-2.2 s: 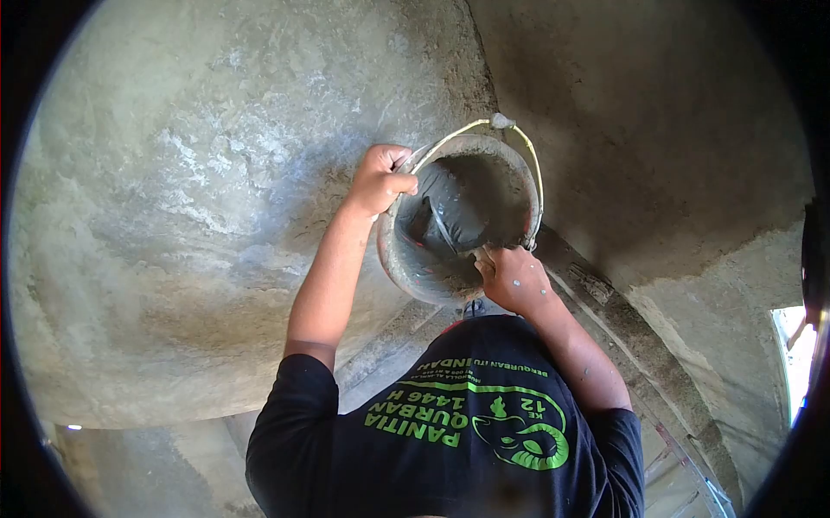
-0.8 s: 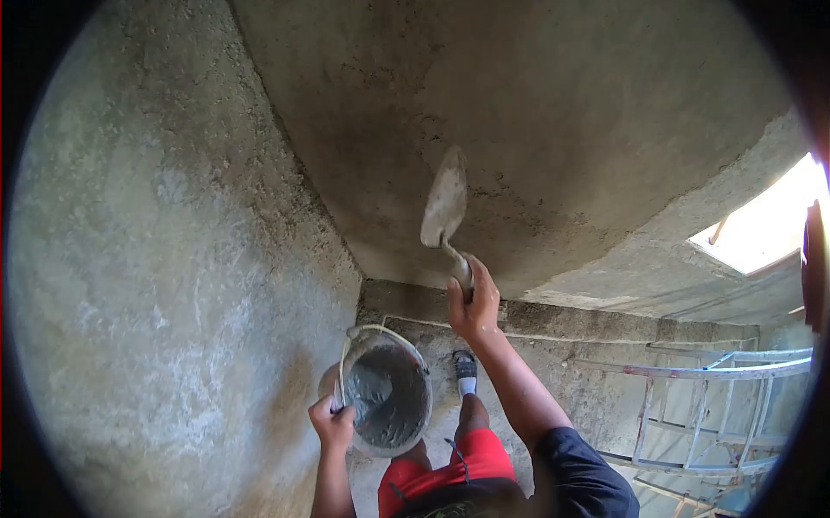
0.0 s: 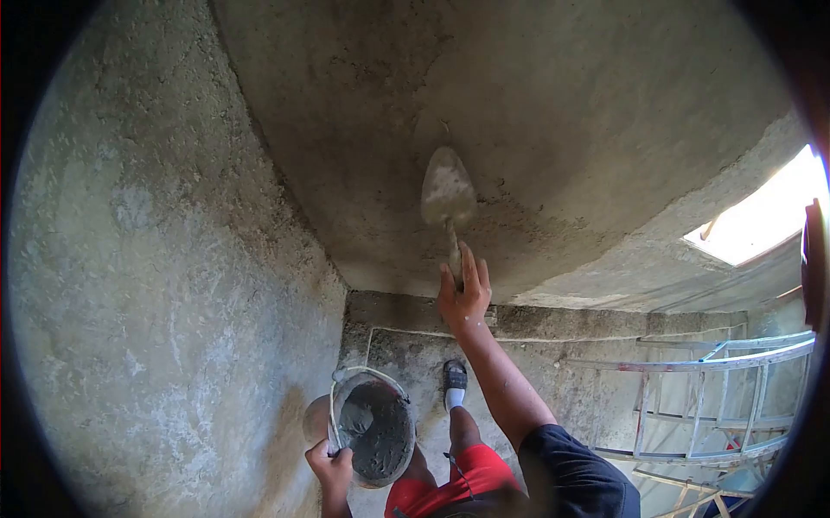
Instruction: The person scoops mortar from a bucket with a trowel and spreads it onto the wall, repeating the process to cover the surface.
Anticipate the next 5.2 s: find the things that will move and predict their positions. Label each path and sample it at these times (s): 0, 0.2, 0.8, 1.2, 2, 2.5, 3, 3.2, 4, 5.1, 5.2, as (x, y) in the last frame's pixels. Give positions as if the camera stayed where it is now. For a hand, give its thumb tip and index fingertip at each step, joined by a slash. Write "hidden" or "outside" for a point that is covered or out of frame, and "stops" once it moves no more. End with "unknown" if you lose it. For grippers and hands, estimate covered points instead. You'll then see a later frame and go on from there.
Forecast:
mortar bucket with wire handle: (373, 430) (383, 430) (392, 437) (389, 440) (382, 443) (378, 447) (380, 446) (379, 445) (377, 456) (394, 445) (393, 448)
pointed steel trowel: (449, 207) (441, 226) (427, 220) (454, 171) (432, 216) (420, 202) (418, 178) (421, 207) (498, 163) (456, 259) (473, 306)
left hand: (344, 450)/(334, 460) (355, 449)/(344, 459) (364, 455)/(355, 463) (360, 458)/(350, 466) (358, 464)/(347, 473) (353, 468)/(344, 478) (353, 466)/(347, 476) (354, 467)/(344, 477) (352, 472)/(341, 482) (366, 464)/(356, 473) (362, 465)/(352, 475)
right hand: (447, 268)/(462, 244) (447, 273)/(458, 249) (445, 271)/(452, 246) (454, 240)/(472, 214) (436, 274)/(448, 246) (443, 257)/(451, 229) (436, 238)/(444, 207) (438, 267)/(445, 236) (496, 235)/(514, 206) (493, 295)/(475, 268) (499, 330)/(492, 309)

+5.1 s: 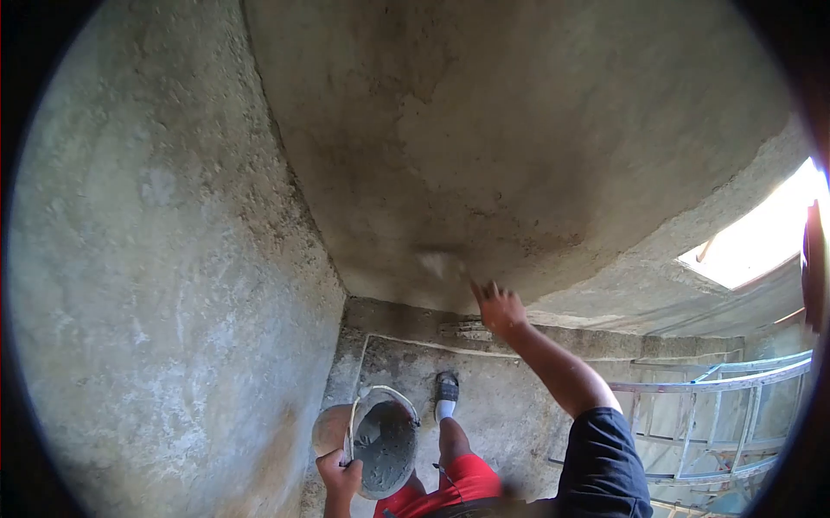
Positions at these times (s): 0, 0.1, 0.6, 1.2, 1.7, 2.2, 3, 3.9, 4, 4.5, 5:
mortar bucket with wire handle: (381, 445) (380, 447) (359, 436) (396, 430) (412, 441) (378, 425) (326, 453) (361, 454) (363, 453) (381, 447) (376, 435)
pointed steel trowel: (454, 269) (468, 316) (472, 388) (389, 442) (402, 460) (484, 348) (416, 221) (465, 212) (460, 237) (447, 193) (454, 361)
left hand: (352, 462)/(342, 470) (348, 462)/(337, 471) (318, 457)/(311, 459) (323, 465)/(302, 485) (336, 461)/(309, 475) (326, 452)/(318, 464) (290, 468)/(279, 479) (324, 467)/(312, 474) (326, 466)/(313, 473) (347, 465)/(334, 472) (342, 449)/(335, 454)
right hand: (487, 306)/(471, 278) (491, 341)/(486, 320) (485, 425)/(485, 419) (469, 434)/(459, 416) (464, 445)/(446, 432) (531, 405)/(506, 396) (428, 286)/(442, 253) (460, 262)/(478, 237) (462, 287)/(476, 265) (464, 255)/(470, 224) (479, 409)/(492, 382)

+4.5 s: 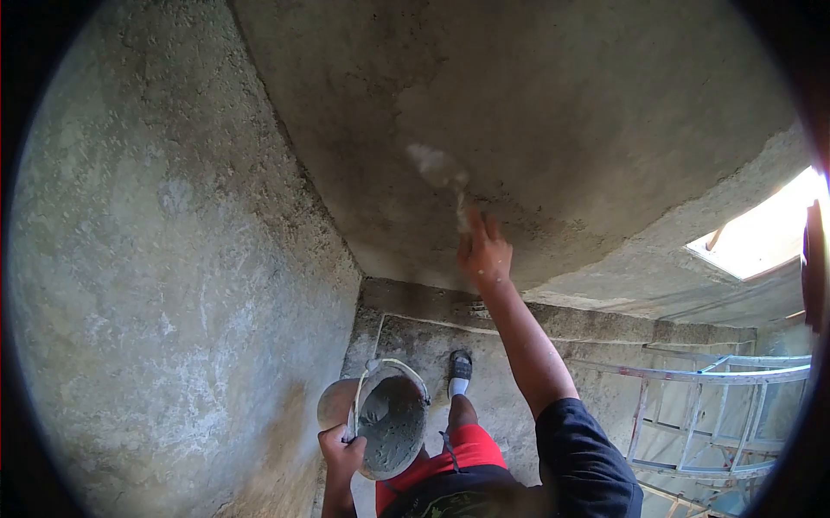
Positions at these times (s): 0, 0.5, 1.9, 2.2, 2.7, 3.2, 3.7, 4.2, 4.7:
pointed steel trowel: (450, 180) (459, 341) (448, 410) (470, 312) (454, 188) (457, 182) (463, 184) (472, 201) (462, 206)
left hand: (358, 439)/(345, 446) (352, 423)/(345, 428) (332, 435)/(319, 446) (349, 421)/(341, 431) (349, 441)/(341, 450) (350, 433)/(344, 442) (360, 435)/(356, 442) (361, 441)/(354, 449) (363, 443)/(353, 452)
right hand: (467, 239)/(473, 210) (482, 388)/(495, 362) (499, 407)/(479, 416) (493, 368)/(504, 340) (457, 247)/(471, 225) (461, 243)/(475, 220) (466, 243)/(480, 220) (474, 257)/(487, 237) (470, 254)/(481, 234)

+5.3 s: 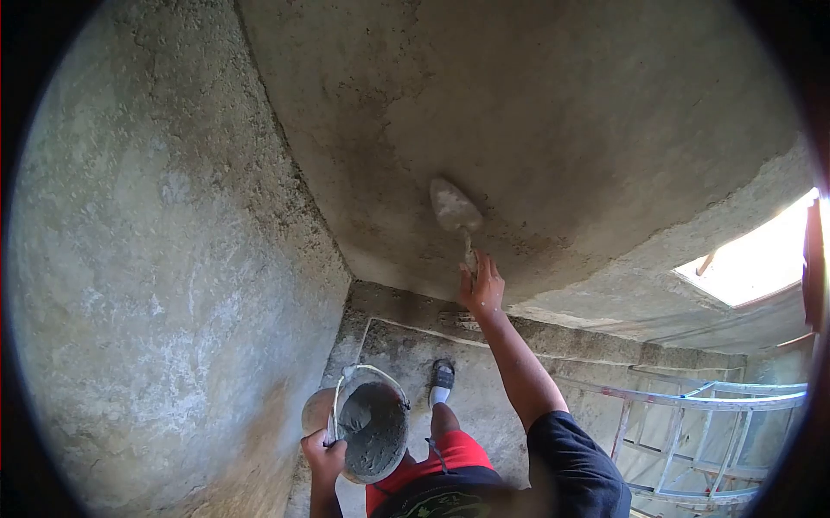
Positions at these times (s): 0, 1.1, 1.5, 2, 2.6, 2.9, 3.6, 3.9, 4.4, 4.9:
mortar bucket with wire handle: (370, 429) (367, 425) (360, 406) (387, 406) (401, 404) (412, 388) (369, 355) (343, 359) (367, 362) (395, 346)
pointed steel trowel: (462, 220) (450, 348) (485, 303) (502, 226) (526, 195) (552, 264) (403, 366) (359, 344) (356, 347) (370, 346)
left hand: (338, 441)/(328, 448) (328, 435)/(318, 444) (320, 421)/(309, 433) (341, 427)/(335, 442) (357, 429)/(356, 443) (364, 407)/(358, 420) (329, 350)/(310, 358) (292, 345)/(263, 344) (303, 333)/(278, 327) (328, 311)/(305, 306)
right hand: (464, 267)/(475, 249) (460, 374)/(472, 356) (497, 349)/(505, 331) (513, 272)/(520, 251) (531, 253)/(543, 230) (547, 313)/(560, 299) (449, 395)/(451, 369) (382, 377)/(388, 355) (369, 380)/(378, 367) (392, 378)/(397, 377)

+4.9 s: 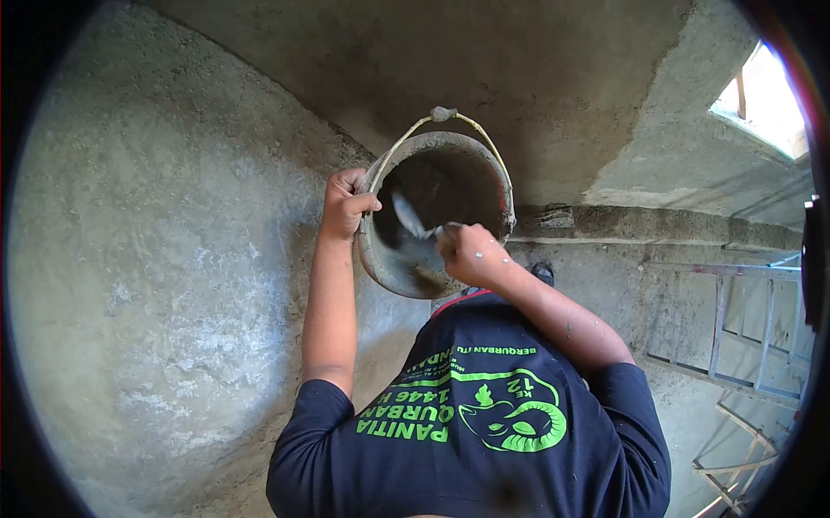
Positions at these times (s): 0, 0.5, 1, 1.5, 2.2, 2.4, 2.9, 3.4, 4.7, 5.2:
mortar bucket with wire handle: (434, 215) (444, 203) (435, 203) (433, 207) (428, 204) (430, 197) (436, 204) (407, 194) (400, 255) (403, 260)
pointed steel trowel: (420, 225) (439, 221) (436, 211) (425, 213) (434, 206) (429, 222) (424, 229) (475, 187) (416, 56) (412, 70)
left hand: (374, 202)/(355, 203) (387, 187)/(366, 190) (372, 188)/(354, 187) (376, 189)/(359, 185) (373, 185)/(356, 183) (377, 177)/(359, 177) (394, 188)/(368, 181) (355, 212)/(341, 220) (372, 260)/(362, 268) (378, 264)/(368, 272)
right hand: (445, 248)/(452, 249) (465, 238)/(472, 239) (465, 232)/(468, 228) (454, 228)/(457, 221) (470, 226)/(471, 220) (465, 236)/(469, 233) (456, 225)/(450, 244) (532, 204)/(501, 229) (439, 110)/(440, 83) (431, 121)/(434, 92)

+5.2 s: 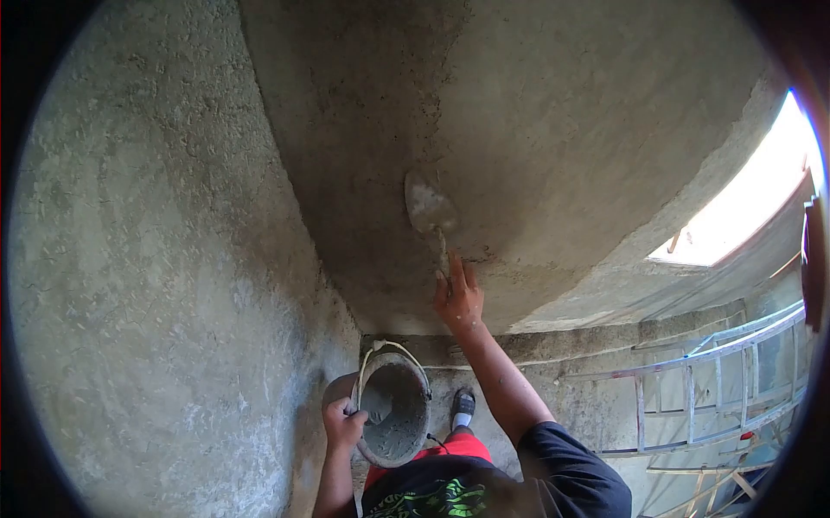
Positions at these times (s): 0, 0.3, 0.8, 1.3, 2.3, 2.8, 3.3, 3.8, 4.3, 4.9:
mortar bucket with wire handle: (390, 409) (388, 411) (393, 413) (398, 414) (419, 418) (425, 415) (430, 391) (449, 398) (442, 400) (429, 414)
pointed steel trowel: (436, 221) (433, 282) (415, 269) (440, 253) (476, 219) (471, 362) (493, 344) (495, 241) (502, 211) (479, 222)
right hand: (441, 279)/(453, 252) (446, 328)/(454, 304) (442, 312)/(441, 289) (447, 298)/(458, 276) (476, 276)/(489, 251) (481, 388)/(487, 371) (518, 373)/(519, 357) (535, 269)/(524, 243) (546, 235)/(537, 209) (510, 265)/(508, 240)

